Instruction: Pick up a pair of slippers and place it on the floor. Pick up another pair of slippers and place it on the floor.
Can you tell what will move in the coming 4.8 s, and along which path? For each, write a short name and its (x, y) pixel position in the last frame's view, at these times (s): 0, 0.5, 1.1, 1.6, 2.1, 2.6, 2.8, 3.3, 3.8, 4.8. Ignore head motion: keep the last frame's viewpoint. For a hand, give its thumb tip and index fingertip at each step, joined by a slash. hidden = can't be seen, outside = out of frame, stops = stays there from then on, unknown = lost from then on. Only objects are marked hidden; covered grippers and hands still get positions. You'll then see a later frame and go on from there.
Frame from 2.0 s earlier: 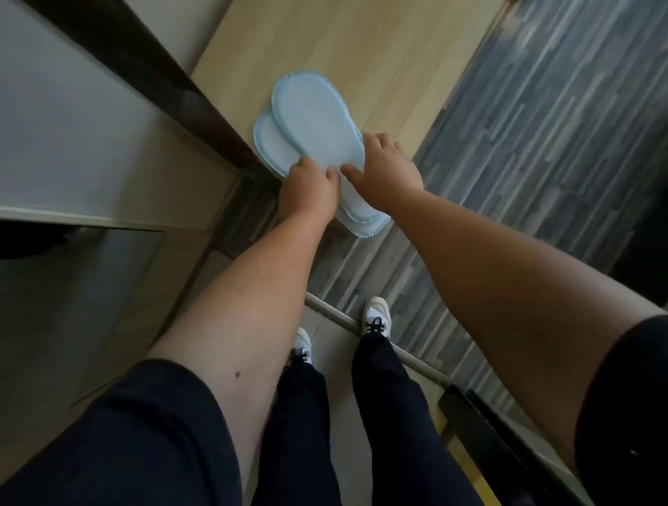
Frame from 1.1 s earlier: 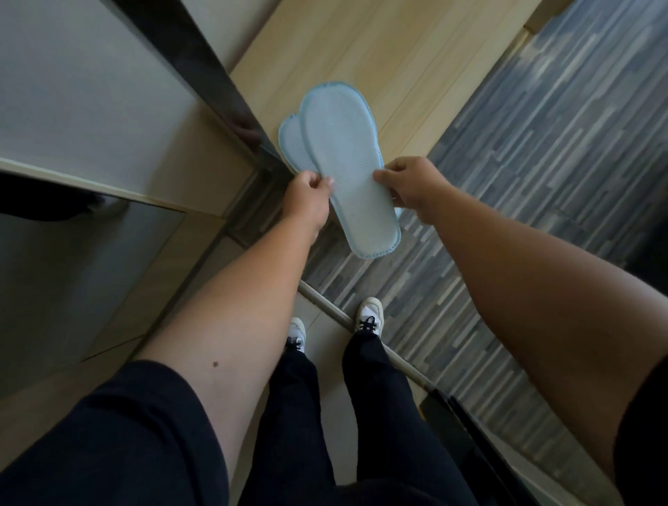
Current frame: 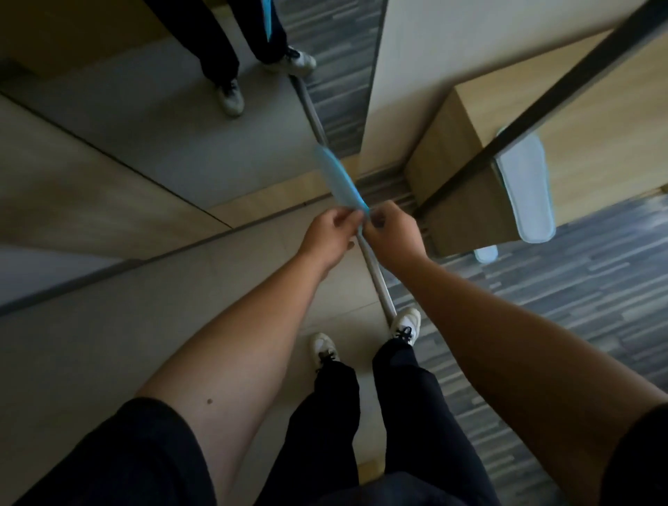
blue slipper with white sole: (347, 193) (330, 226) (340, 235) (339, 230) (340, 230) (336, 218) stops
blue slipper with white sole: (527, 186) (527, 186) (527, 186) (527, 186) (527, 186) (527, 186) (527, 186) (527, 186) (527, 186) (520, 201)
left hand: (359, 214)/(360, 216) (313, 226)/(320, 226) (327, 235)/(328, 237) (327, 227)/(326, 231) (328, 227)/(325, 231) (331, 234)/(318, 231) (334, 237)/(313, 221) (387, 222)/(367, 186) (488, 223)/(467, 193) (513, 193)/(507, 198)
right hand: (366, 221)/(371, 223) (349, 217)/(349, 224) (348, 229)/(350, 232) (350, 223)/(353, 226) (352, 222)/(356, 223) (352, 230)/(362, 221) (358, 232)/(371, 211) (412, 219)/(436, 191) (524, 211)/(547, 196) (552, 196)/(542, 200)

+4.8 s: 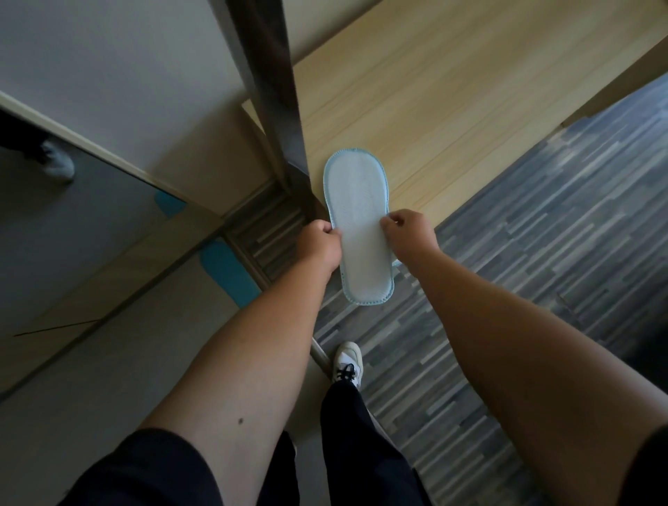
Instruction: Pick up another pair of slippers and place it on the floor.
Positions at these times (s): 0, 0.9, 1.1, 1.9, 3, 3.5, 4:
blue slipper with white sole: (361, 226) (71, 332) (63, 374) (190, 316) (194, 309) (188, 303) (188, 303)
left hand: (340, 228)/(339, 233) (76, 360)/(94, 351) (34, 383)/(43, 378) (172, 318)/(176, 318) (175, 312)/(177, 313) (148, 343)/(151, 345) (74, 395)/(37, 362)
right hand: (386, 218)/(382, 221) (77, 372)/(89, 367) (49, 388)/(60, 376) (192, 304)/(195, 308) (196, 296)/(204, 295) (168, 321)/(179, 311) (111, 374)/(121, 322)

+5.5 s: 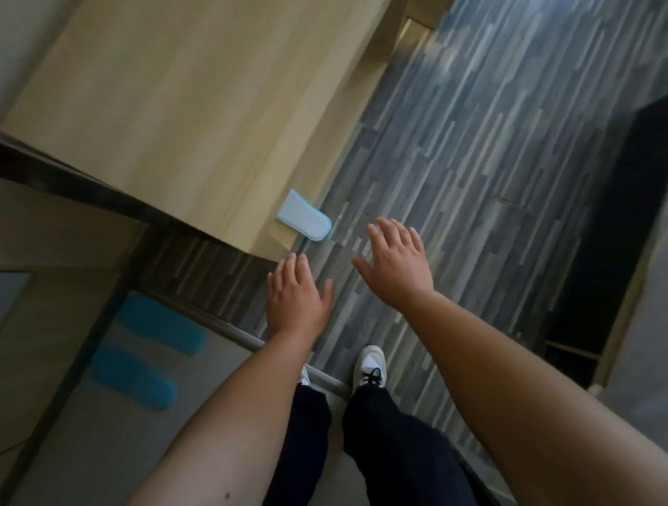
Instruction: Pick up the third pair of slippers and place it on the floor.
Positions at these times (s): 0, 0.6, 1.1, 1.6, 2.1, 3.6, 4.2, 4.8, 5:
blue slipper with white sole: (301, 215) (301, 215) (288, 207) (306, 199) (353, 227) outside outside outside outside
left hand: (328, 279)/(299, 254) (304, 219)/(288, 222) (283, 222)/(281, 225) (287, 209)/(282, 206) (327, 236)/(328, 240) outside outside outside outside
right hand: (355, 255)/(372, 220) (318, 212)/(327, 201) (304, 206)/(308, 205) (320, 208)/(323, 210) (372, 237)/(370, 244) outside outside outside outside

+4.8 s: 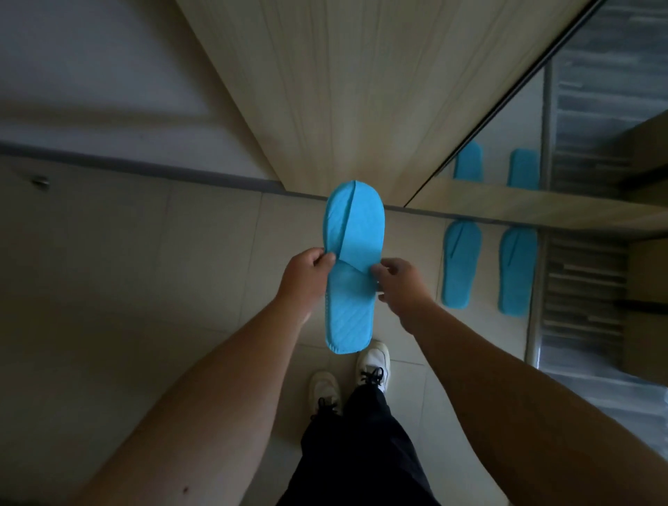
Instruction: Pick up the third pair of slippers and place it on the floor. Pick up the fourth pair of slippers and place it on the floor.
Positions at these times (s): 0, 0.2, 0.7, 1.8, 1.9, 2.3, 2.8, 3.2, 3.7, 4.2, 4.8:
blue slipper with white sole: (353, 267) (342, 255) (323, 249) (331, 246) stops
left hand: (337, 252)/(338, 264) (323, 241)/(325, 245) (305, 238)/(306, 239) (318, 238)/(315, 239) (318, 238)/(314, 239) (307, 248)/(298, 245) (319, 303)/(315, 278) (439, 372)/(444, 339) (640, 502)/(646, 466) outside outside
right hand: (376, 265)/(378, 264) (364, 253)/(362, 258) (338, 247)/(336, 255) (345, 244)/(344, 249) (345, 244)/(345, 249) (352, 255)/(360, 257) (359, 320)/(388, 305) (465, 404)/(498, 397) outside outside outside

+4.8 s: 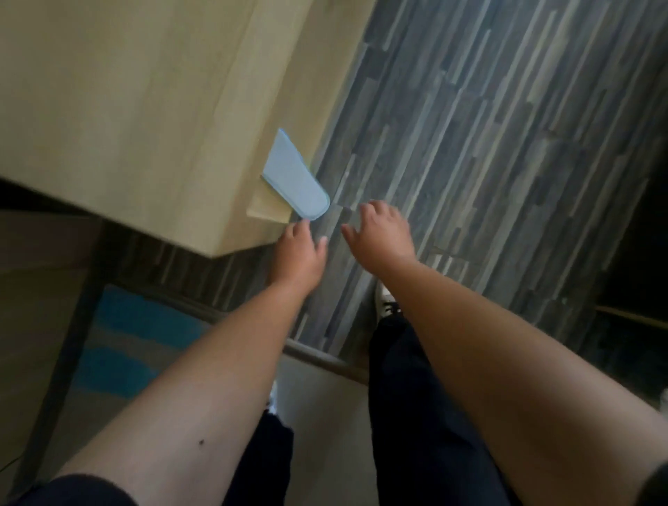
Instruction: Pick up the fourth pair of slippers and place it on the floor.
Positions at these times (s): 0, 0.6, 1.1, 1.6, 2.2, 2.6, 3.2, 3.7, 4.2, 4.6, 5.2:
blue slipper with white sole: (292, 175) (283, 166) (288, 172) (378, 160) (203, 303) outside outside outside outside outside outside
left hand: (324, 236)/(307, 223) (283, 180)/(271, 189) (277, 183)/(277, 189) (358, 165)/(354, 164) (136, 381)/(156, 374) outside outside outside outside outside outside
right hand: (344, 221)/(363, 206) (304, 167)/(313, 160) (313, 163)/(311, 166) (401, 162)/(403, 165) (252, 315)/(261, 327) outside outside outside outside outside outside

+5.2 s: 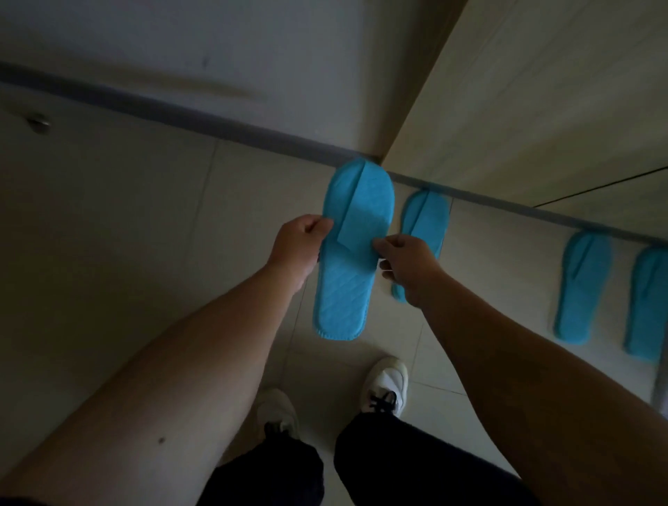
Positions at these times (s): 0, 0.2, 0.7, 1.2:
blue slipper with white sole: (352, 249) (348, 249) (346, 232) (346, 230)
left hand: (329, 220)/(336, 226) (330, 225)/(332, 236) (328, 211)/(327, 214) (328, 207)/(324, 209)
right hand: (374, 241)/(377, 248) (364, 241)/(367, 245) (357, 223)/(364, 230) (360, 220)/(366, 227)

